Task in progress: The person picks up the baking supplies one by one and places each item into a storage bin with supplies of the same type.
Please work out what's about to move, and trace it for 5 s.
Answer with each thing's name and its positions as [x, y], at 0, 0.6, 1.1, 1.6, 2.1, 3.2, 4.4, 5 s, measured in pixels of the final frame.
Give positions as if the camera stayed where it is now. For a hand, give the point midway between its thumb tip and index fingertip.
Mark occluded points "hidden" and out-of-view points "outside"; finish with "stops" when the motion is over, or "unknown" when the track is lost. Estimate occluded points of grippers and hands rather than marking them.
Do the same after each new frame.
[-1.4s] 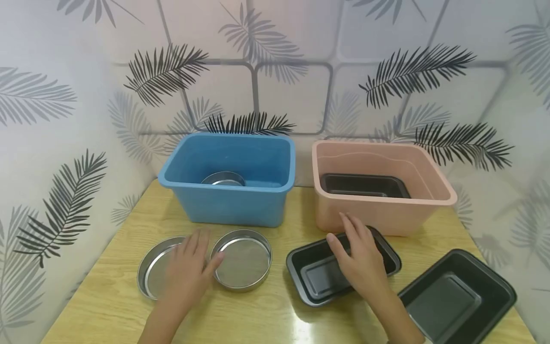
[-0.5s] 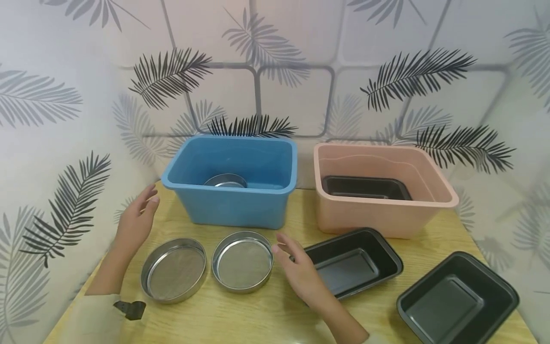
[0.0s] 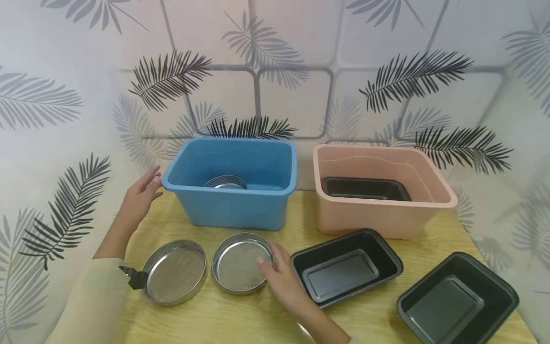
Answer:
round metal sieve: [242, 262] [241, 263] [241, 261] [237, 262] [235, 255] [235, 184] [231, 155] [221, 155]
left hand: [169, 171] [181, 166] stops
right hand: [265, 242] [264, 245] [265, 247] [263, 246] [264, 240] [270, 173] [257, 145] [246, 143]

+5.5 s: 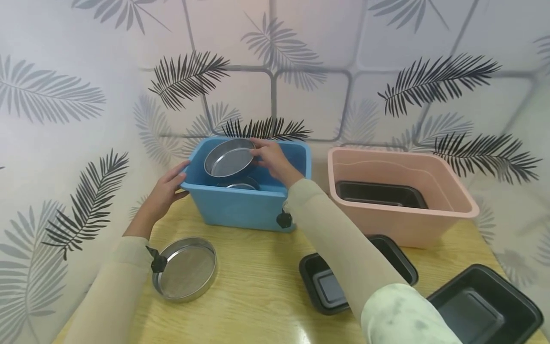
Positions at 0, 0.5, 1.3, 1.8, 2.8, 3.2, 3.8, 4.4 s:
round metal sieve: [230, 160] [231, 168] [242, 178] [236, 182] stops
right hand: [254, 146] [251, 155] [253, 165] [249, 158] [233, 179] [231, 213] [218, 245] [212, 253]

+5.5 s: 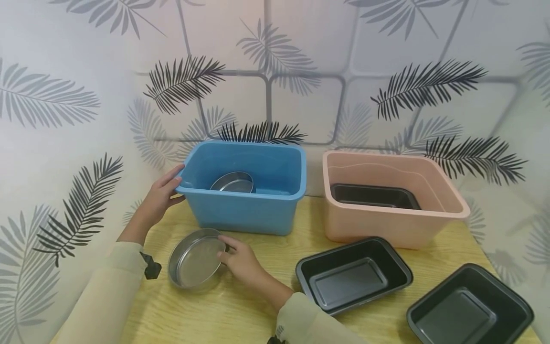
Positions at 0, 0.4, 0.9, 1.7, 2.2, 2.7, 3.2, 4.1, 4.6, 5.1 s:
round metal sieve: [198, 259] [196, 258] [202, 237] [217, 200] [232, 169] [237, 163] [237, 164] [225, 183] stops
right hand: [224, 238] [223, 235] [232, 218] [249, 184] [262, 158] [262, 154] [258, 155] [252, 169] [253, 164] [265, 160]

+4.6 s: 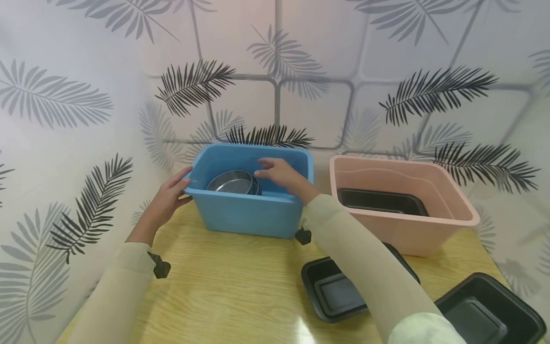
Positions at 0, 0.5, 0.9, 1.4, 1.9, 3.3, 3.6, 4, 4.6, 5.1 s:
black loaf pan: [349, 285] [349, 285] [349, 285] [349, 285] [349, 285] [374, 283] [372, 284] [371, 283] [370, 279] [376, 264]
left hand: [198, 172] [197, 173] [192, 183] [193, 198] [232, 222] [313, 257] [315, 261] [317, 263] [314, 258] [315, 242]
right hand: [260, 167] [272, 163] [298, 162] [334, 171] [393, 174] [449, 196] stops

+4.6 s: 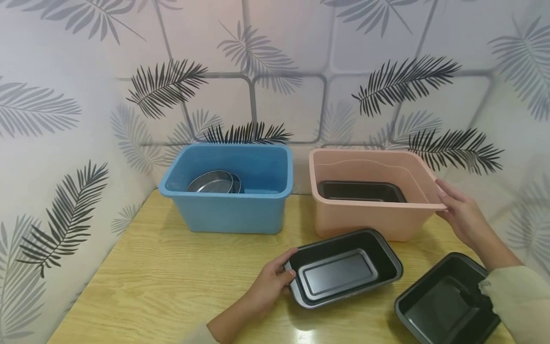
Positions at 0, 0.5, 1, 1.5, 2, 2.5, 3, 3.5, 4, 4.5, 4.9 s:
black loaf pan: [343, 268] [347, 253] [357, 225] [368, 190] [369, 171] [368, 175] [370, 184] [369, 187] [365, 192] stops
left hand: [296, 252] [296, 236] [302, 207] [314, 174] [321, 155] [332, 159] [343, 165] [340, 165] [344, 161] [351, 160] [353, 180]

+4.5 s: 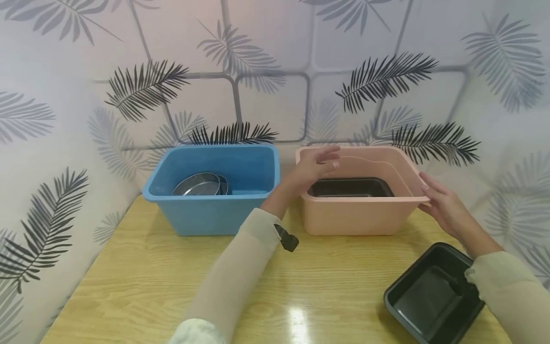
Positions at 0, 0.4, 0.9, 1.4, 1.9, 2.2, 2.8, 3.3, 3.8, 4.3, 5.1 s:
black loaf pan: [437, 294] [437, 294] [437, 294] [437, 294] [437, 294] [435, 295] [436, 296] [433, 295] [428, 292] [414, 275] [374, 256]
left hand: [336, 158] [339, 177] [352, 214] [373, 252] [386, 278] [395, 288] [396, 292] [393, 285] [382, 278] [363, 260] [328, 236]

